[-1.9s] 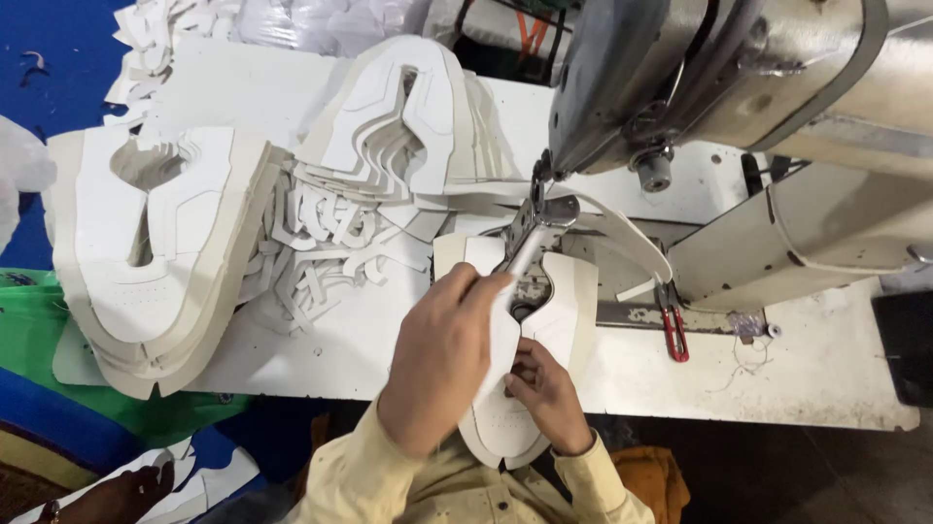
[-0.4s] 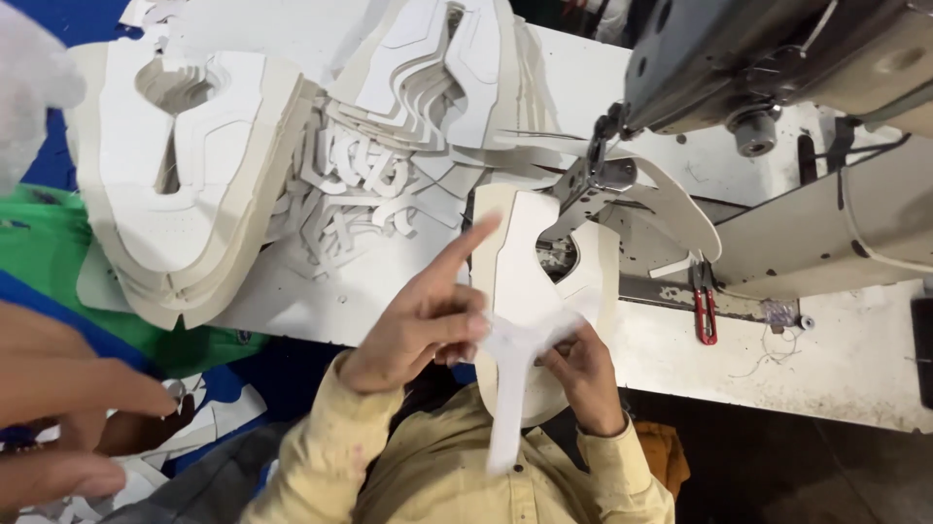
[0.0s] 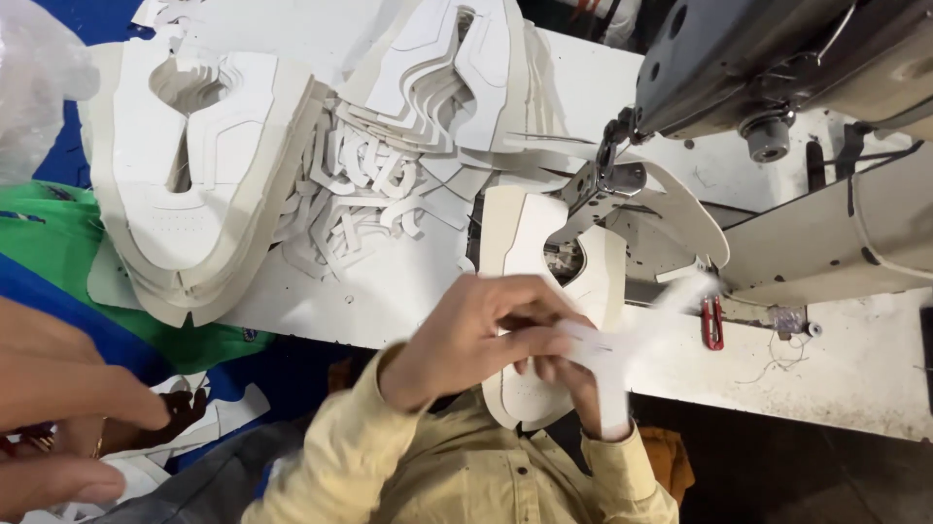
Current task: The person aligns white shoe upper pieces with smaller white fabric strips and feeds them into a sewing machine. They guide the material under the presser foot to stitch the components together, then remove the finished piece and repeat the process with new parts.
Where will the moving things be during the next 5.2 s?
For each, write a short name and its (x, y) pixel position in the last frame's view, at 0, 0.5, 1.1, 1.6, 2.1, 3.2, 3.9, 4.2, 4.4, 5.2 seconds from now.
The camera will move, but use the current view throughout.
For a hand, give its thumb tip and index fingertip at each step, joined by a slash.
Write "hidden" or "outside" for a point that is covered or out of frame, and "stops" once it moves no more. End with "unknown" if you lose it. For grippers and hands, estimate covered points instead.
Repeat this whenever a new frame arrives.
white and cream shoe upper: (551, 291) (543, 297) (537, 294) (534, 295) (534, 298) (549, 312) stops
white Y-shaped fabric strip: (612, 354) (519, 301) (521, 279) (521, 278) (522, 279) (533, 289) (533, 292) (533, 290) (524, 284) (531, 291)
left hand: (564, 345)/(582, 320) (481, 307)/(482, 302) (497, 288)/(471, 270) (492, 287)/(481, 268) (491, 285)/(483, 274) (502, 290)/(501, 291) (505, 299)/(501, 300) (504, 297)/(499, 301) (495, 290)/(496, 295) (502, 294)/(493, 299)
right hand: (546, 343)/(524, 323) (543, 349)/(550, 324) (543, 351)/(549, 326) (540, 350)/(548, 323) (539, 350)/(547, 326) (560, 286)/(555, 280) (550, 278)/(556, 292) (561, 271)/(557, 293) (630, 247)/(556, 273) (538, 302)/(551, 280)

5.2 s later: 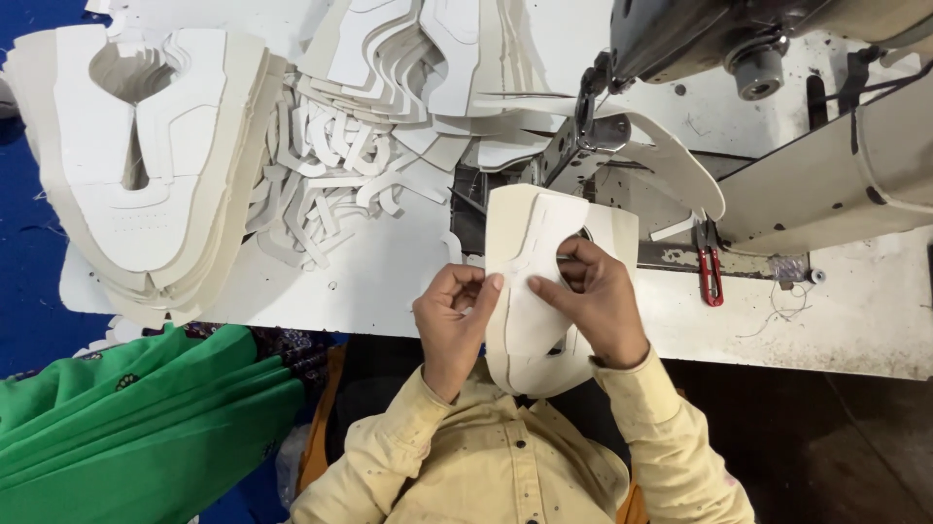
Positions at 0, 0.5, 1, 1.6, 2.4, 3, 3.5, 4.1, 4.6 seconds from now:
left hand: (494, 279)/(486, 284) (492, 296)/(500, 287) (492, 294)/(495, 287) (492, 298)/(495, 289) (499, 295)/(503, 294) (515, 296)/(517, 293) (499, 303)/(510, 302) (503, 280)/(517, 276) (501, 276)/(487, 307)
right hand: (533, 284)/(545, 260) (546, 279)/(554, 256) (541, 281)/(551, 261) (541, 282)/(550, 261) (544, 284)/(549, 277) (544, 269)/(551, 280) (546, 266)/(553, 275) (623, 276)/(558, 293) (575, 315)/(562, 295)

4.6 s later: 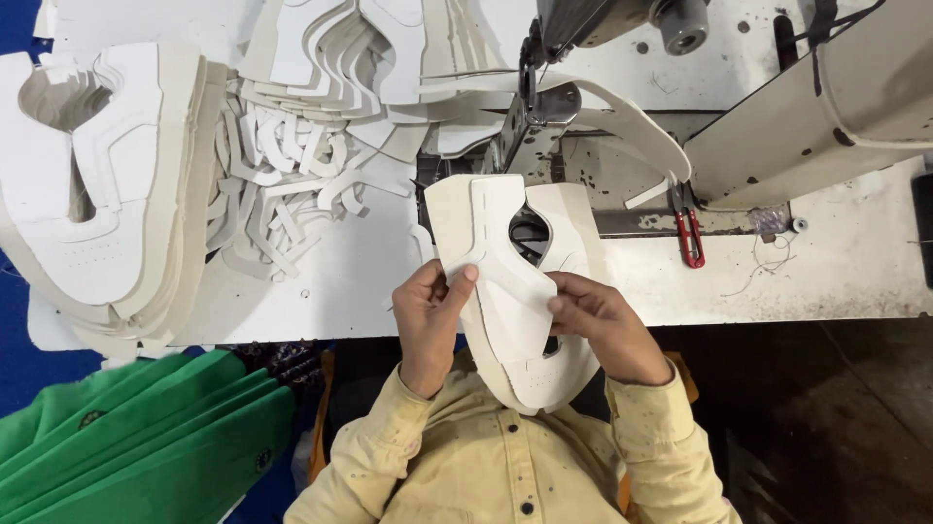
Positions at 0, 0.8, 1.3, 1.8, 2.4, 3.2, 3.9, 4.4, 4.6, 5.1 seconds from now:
white and cream shoe upper: (525, 291) (527, 297) (526, 303) (523, 302) (525, 300) (522, 299) (520, 295) (419, 269) (387, 254) (387, 254)
white Y-shaped fabric strip: (496, 259) (506, 270) (509, 275) (501, 279) (506, 273) (501, 270) (487, 265) (327, 223) (338, 218) (329, 219)
white and cream shoe upper: (350, 26) (350, 26) (350, 26) (350, 26) (350, 26) (350, 26) (350, 26) (350, 26) (350, 26) outside
left hand: (472, 268)/(461, 300) (480, 279)/(477, 262) (482, 291)/(486, 275) (400, 278)/(478, 272) (381, 274)/(445, 261) (469, 287)/(477, 268) (466, 280)/(450, 258) (332, 241)/(327, 243) (335, 239)/(326, 235) (338, 247)/(330, 242)
right hand: (554, 300)/(541, 280) (544, 315)/(538, 292) (542, 319)/(536, 298) (541, 318)/(536, 297) (545, 314)/(540, 292) (577, 287)/(545, 288) (533, 306)/(531, 282) (391, 169)/(373, 126) (356, 54)/(308, 10) (309, 1)/outside

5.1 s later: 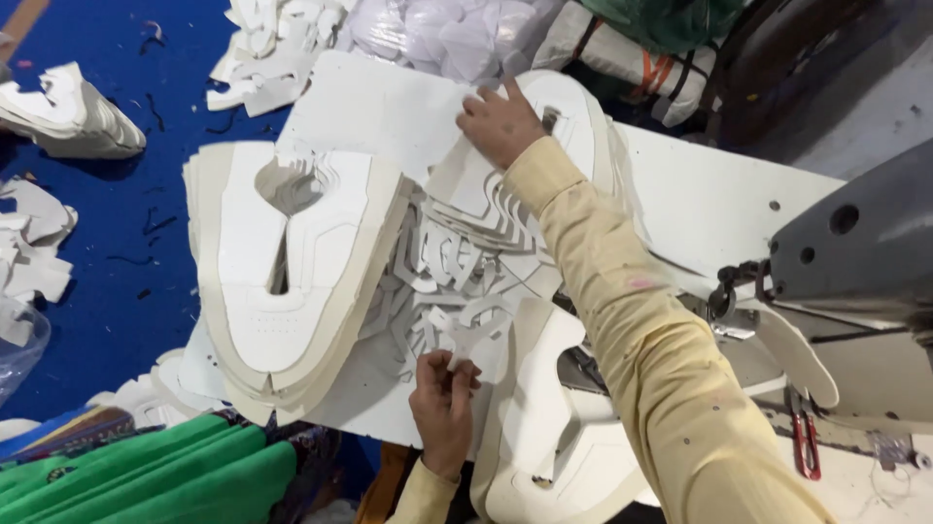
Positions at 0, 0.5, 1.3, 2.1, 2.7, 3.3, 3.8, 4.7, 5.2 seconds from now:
white Y-shaped fabric strip: (459, 338) (457, 329) (514, 443) (470, 459) (637, 458) (630, 441) (633, 444) outside (635, 484)
white and cream shoe upper: (532, 146) (567, 256) (634, 464) (642, 445) (649, 454) (650, 462) (649, 463) (635, 435) (635, 439)
left hand: (463, 369)/(456, 361) (454, 355)/(459, 352) (510, 465)/(516, 459) (446, 468)/(449, 443) (597, 469)/(583, 465) (611, 475)/(585, 460) (603, 473)/(595, 459) outside (605, 498)/(598, 485)

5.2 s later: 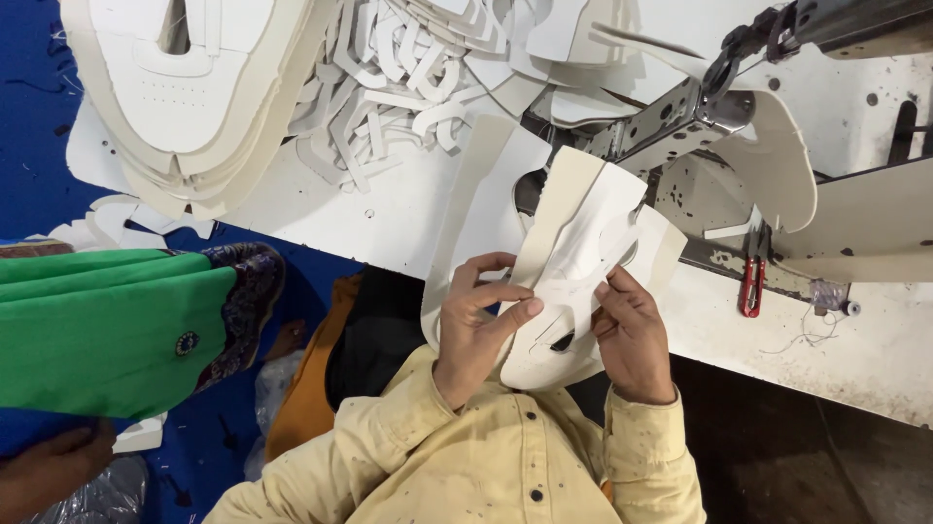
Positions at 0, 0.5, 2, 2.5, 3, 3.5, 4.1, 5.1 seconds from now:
white Y-shaped fabric strip: (571, 297) (579, 337) (569, 300) (567, 290) (564, 266) stops
left hand: (540, 308)/(534, 299) (544, 340)/(539, 330) (536, 309)/(536, 303) (534, 302)/(533, 296) (524, 278)/(522, 276) (529, 280)/(525, 268) (524, 280)/(525, 270) (521, 271)/(521, 274)
right hand: (604, 286)/(588, 262) (608, 281)/(589, 261) (599, 295)/(587, 264) (597, 292)/(584, 270) (588, 293)/(576, 271) (568, 299)/(569, 276) (566, 299)/(569, 277) (572, 288)/(574, 267)

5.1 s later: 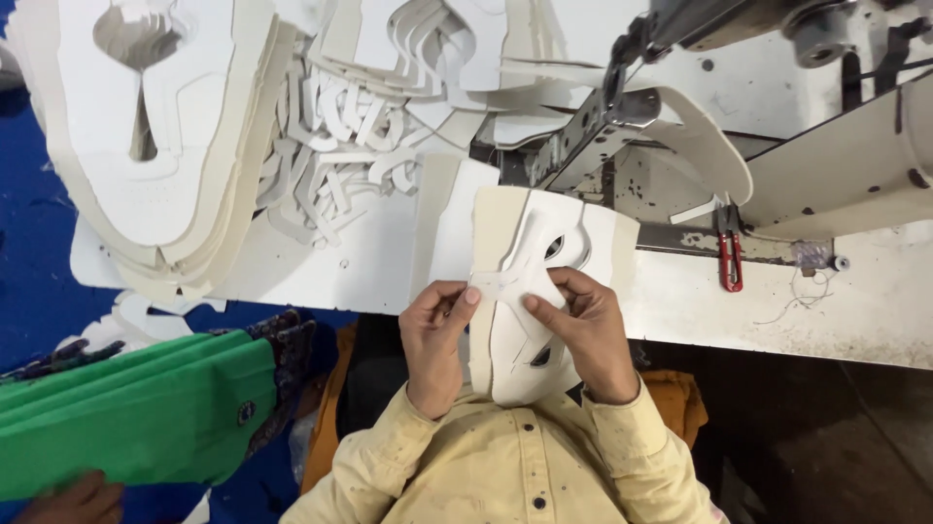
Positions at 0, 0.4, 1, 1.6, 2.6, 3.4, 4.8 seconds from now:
white Y-shaped fabric strip: (515, 282) (503, 268) (497, 266) (499, 262) (507, 273) (508, 269) (507, 284)
left hand: (474, 294)/(477, 297) (459, 279)/(470, 281) (453, 281)/(456, 279) (456, 281)/(459, 275) (479, 287)/(469, 292) (469, 283)/(473, 282) (471, 294)/(472, 286)
right hand: (528, 301)/(528, 281) (546, 288)/(529, 276) (518, 328)/(526, 277) (525, 318)/(525, 284) (529, 322)/(523, 296) (531, 319)/(525, 302) (521, 278)/(534, 295)

